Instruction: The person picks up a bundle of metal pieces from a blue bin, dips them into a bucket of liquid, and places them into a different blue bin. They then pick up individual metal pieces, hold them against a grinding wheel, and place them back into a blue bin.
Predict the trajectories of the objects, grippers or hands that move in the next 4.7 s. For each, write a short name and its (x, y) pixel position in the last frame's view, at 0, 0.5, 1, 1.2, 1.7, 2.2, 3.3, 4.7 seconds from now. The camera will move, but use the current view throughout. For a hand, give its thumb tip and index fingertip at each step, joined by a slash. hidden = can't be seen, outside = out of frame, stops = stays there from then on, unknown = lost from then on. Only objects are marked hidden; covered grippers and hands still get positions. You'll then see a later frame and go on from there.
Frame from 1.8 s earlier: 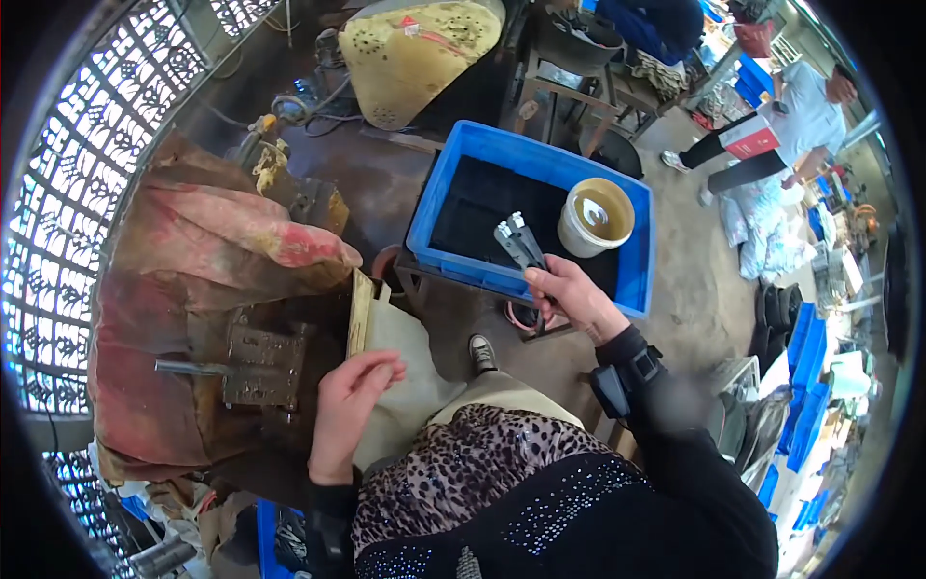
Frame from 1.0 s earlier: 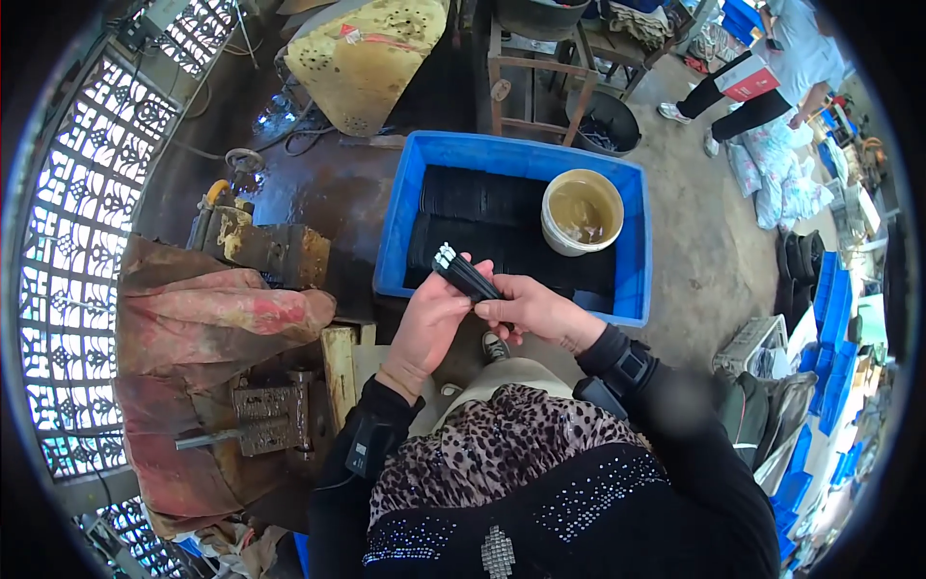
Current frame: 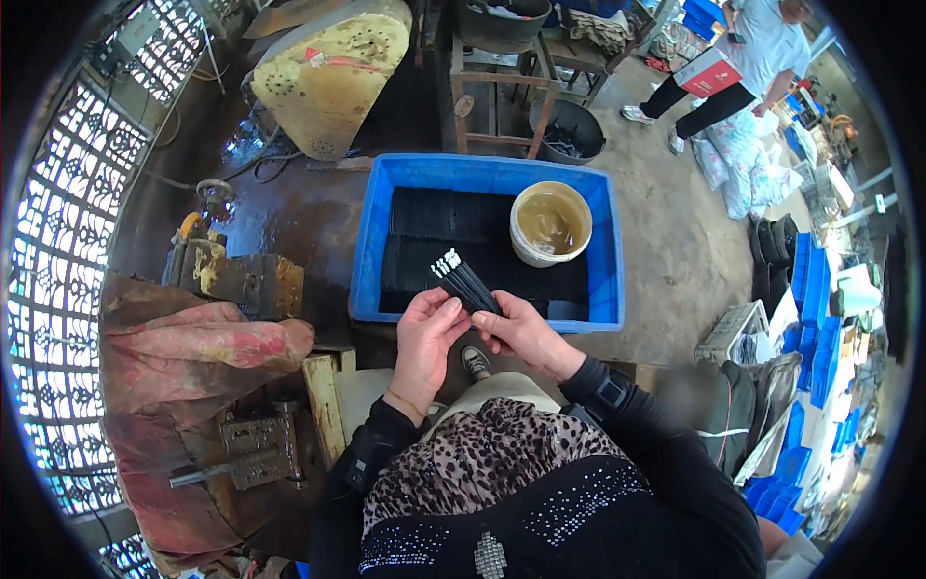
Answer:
bundle of dark metal strips with bright tips: (469, 285) (548, 279) (526, 274) (470, 278) (444, 273) (520, 210) hidden (745, 131)
dark flat metal strip: hidden hidden hidden hidden (302, 313) hidden (274, 338) (342, 284)
left hand: (448, 305)/(450, 295) (534, 290)/(536, 285) (513, 294)/(515, 288) (450, 296)/(453, 290) (305, 320)/(305, 315) (355, 332)/(355, 312) (253, 296)/(264, 239) (358, 336)/(365, 293)
right hand: (475, 316)/(476, 321) (541, 305)/(540, 308) (519, 299)/(520, 297) (476, 304)/(482, 304) (449, 301)/(458, 308) (525, 249)/(536, 265) unknown

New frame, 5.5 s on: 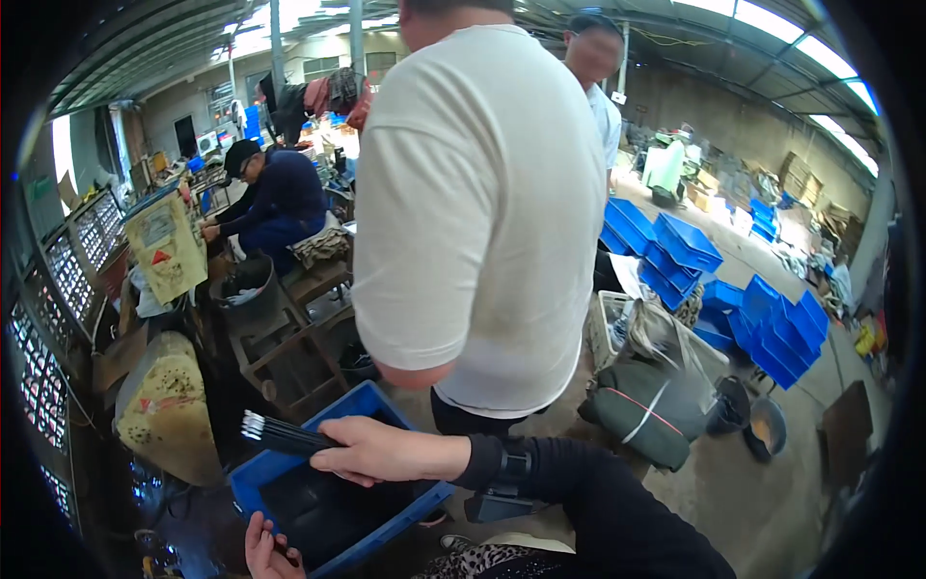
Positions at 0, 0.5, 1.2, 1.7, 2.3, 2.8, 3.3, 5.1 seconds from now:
bundle of dark metal strips with bright tips: (294, 439) (284, 519) (295, 518) (315, 488) (364, 441) (334, 454) (319, 471) (322, 476)
dark flat metal strip: (281, 550) (294, 555) (303, 536) (311, 532) outside outside outside outside
left hand: (266, 530)/(264, 508) (268, 544)/(278, 525) (282, 517)/(288, 517) (300, 516)/(301, 509) outside outside outside outside
right hand: (313, 460)/(333, 465) (301, 534)/(313, 535) (319, 530)/(320, 512) (341, 494)/(346, 481) (371, 436)/(377, 433) (339, 459)/(350, 464) (320, 479)/(331, 479) (326, 490)/(320, 462)

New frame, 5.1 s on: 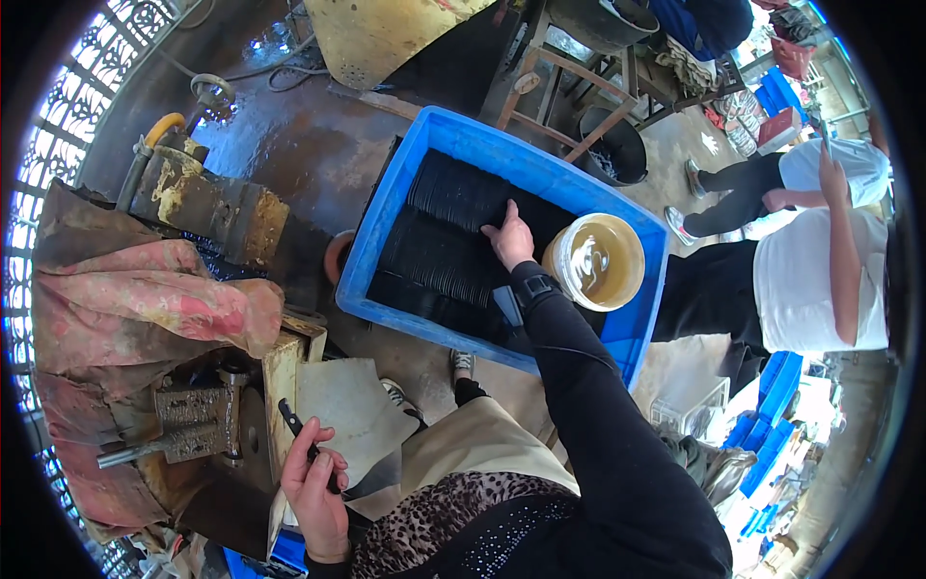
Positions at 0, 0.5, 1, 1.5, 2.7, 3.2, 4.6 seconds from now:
dark flat metal strip: (308, 444) (291, 501) (218, 521) (219, 532) (222, 466) (206, 502) hidden
dark flat metal strip: hidden hidden hidden hidden hidden (221, 492) (312, 537)
hinged metal grinding clamp with lever handle: (188, 427) (188, 427) (188, 427) (180, 442) (238, 472) (228, 498) (236, 485)
left hand: (323, 457)/(313, 421) (294, 504)/(262, 466) (244, 534)/(235, 521) (235, 542)/(224, 525) (236, 471)/(236, 473) (220, 509)/(223, 507) (223, 486)/(208, 468)
right hand: (486, 229)/(515, 201) (363, 203)/(368, 182) (98, 398)/(79, 356) (111, 450)/(106, 429) (330, 525)/(316, 522) (240, 507)/(225, 480) (311, 528)/(303, 522)

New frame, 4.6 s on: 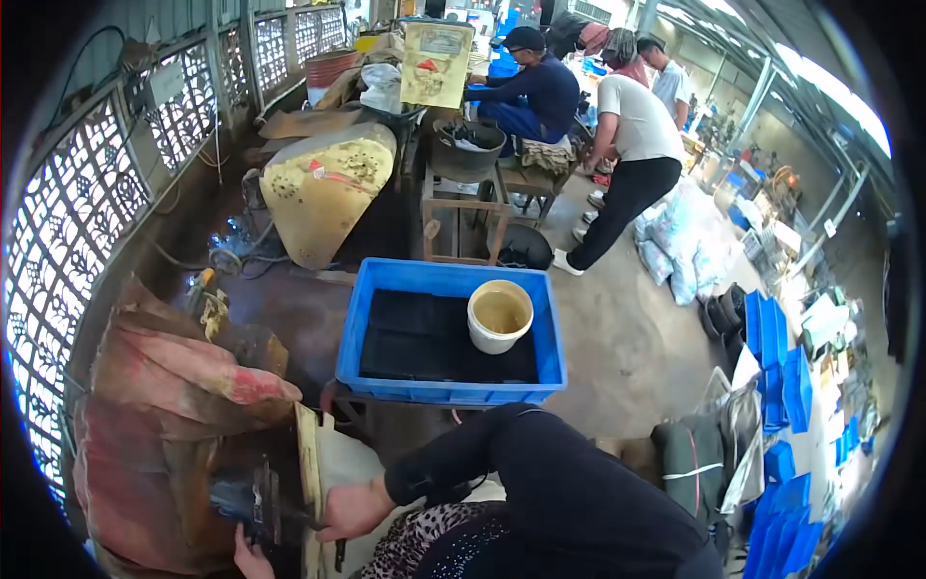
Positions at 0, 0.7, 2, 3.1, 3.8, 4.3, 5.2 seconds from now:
dark flat metal strip: hidden hidden hidden (263, 527) (258, 531) outside outside
dark flat metal strip: (340, 550) hidden hidden (354, 539) (259, 479) (243, 478) (329, 519)
hinged metal grinding clamp with lever handle: (271, 504) hidden (221, 505) (274, 506) stops
left hand: (256, 547)/(241, 531) outside outside (268, 539)/(264, 532) (263, 544)/(264, 544) outside outside
right hand: (338, 541)/(330, 534) (152, 511)/(155, 504) (143, 483)/(141, 466) (361, 528)/(347, 530) (252, 486)/(257, 495) (251, 483)/(256, 489) (332, 524)/(323, 520)

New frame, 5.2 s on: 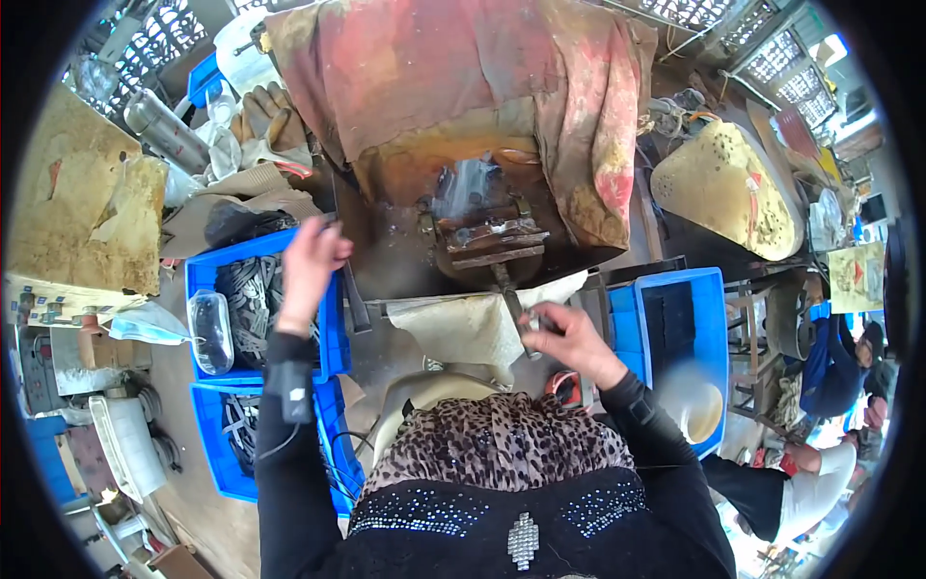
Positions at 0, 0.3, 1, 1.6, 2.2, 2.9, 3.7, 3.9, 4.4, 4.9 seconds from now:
dark flat metal strip: (331, 224) (428, 187) (473, 224) (418, 203) hidden hidden hidden hidden hidden hidden
dark flat metal strip: (532, 327) (534, 357) (517, 367) (521, 284) (479, 77) (530, 66) hidden hidden hidden (526, 110)
grey flat metal strip: hidden hidden hidden hidden hidden hidden hidden (244, 417) (271, 314) (384, 290)
hinged metal grinding clamp with lever handle: (495, 249) (499, 250) (495, 250) (492, 217) (472, 186) stops
left hand: (335, 231)/(336, 224) (399, 208)/(412, 192) (440, 232)/(461, 224) (393, 226)/(404, 208) (367, 259)/(373, 244) (258, 404)/(253, 393) (281, 410)/(281, 410) (252, 412)/(252, 413) (249, 317)/(240, 297) (385, 278)/(376, 248)
right hand: (529, 333)/(525, 319) (522, 369)/(519, 346) (530, 372)/(518, 352) (528, 293)/(522, 270) (474, 86)/(489, 79) (513, 78)/(523, 61) (479, 246)/(490, 229) (477, 243)/(488, 227) (492, 236)/(498, 228) (511, 118)/(519, 106)

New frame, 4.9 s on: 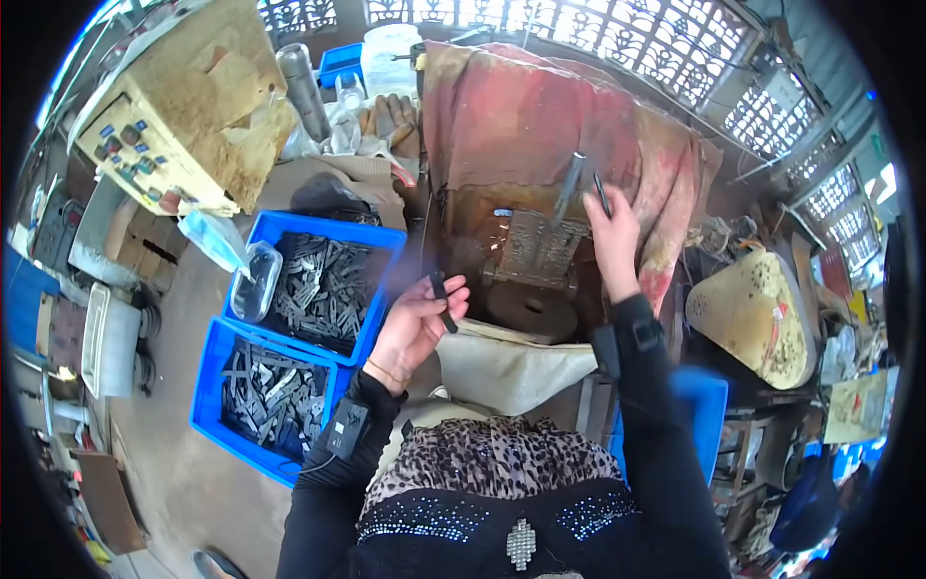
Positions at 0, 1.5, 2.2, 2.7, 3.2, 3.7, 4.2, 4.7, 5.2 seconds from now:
dark flat metal strip: (602, 195) (573, 148) (573, 149) (586, 148) (565, 142) (563, 140) (579, 223) (529, 403) (530, 398)
grey flat metal strip: (443, 301) (505, 239) (473, 257) (471, 254) (472, 255) (474, 255) (474, 233) hidden hidden
hinged metal grinding clamp with lever handle: (540, 243) (540, 243) (540, 243) (540, 243) (540, 243) (540, 242) (543, 258) (534, 305) (534, 304)
left hand: (449, 291)/(448, 266) (500, 292)/(516, 277) (467, 282)/(482, 276) (464, 279)/(477, 276) (465, 280)/(478, 277) (466, 281)/(479, 279) (466, 259)/(478, 254) (489, 275)/(493, 268) (489, 275)/(486, 271)
right hand: (589, 199)/(597, 191) (565, 157)/(574, 150) (565, 156)/(571, 151) (573, 151)/(582, 150) (561, 149)/(571, 144) (559, 147)/(570, 152) (569, 228)/(580, 227) (539, 405)/(540, 394) (536, 403)/(539, 394)

